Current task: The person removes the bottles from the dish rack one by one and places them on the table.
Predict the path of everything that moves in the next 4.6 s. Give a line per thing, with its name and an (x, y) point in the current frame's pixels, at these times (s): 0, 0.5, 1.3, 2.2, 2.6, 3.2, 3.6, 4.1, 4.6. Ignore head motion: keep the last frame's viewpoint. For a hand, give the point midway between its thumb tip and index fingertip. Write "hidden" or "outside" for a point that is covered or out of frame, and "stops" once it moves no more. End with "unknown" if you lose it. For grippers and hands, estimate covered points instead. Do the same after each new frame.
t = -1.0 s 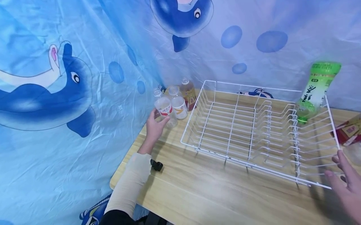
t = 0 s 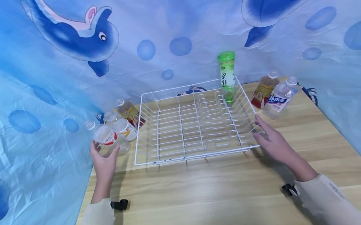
left hand: (99, 143) (108, 144) (165, 129) (203, 97) (210, 83) (217, 76) (222, 75) (223, 73) (226, 73)

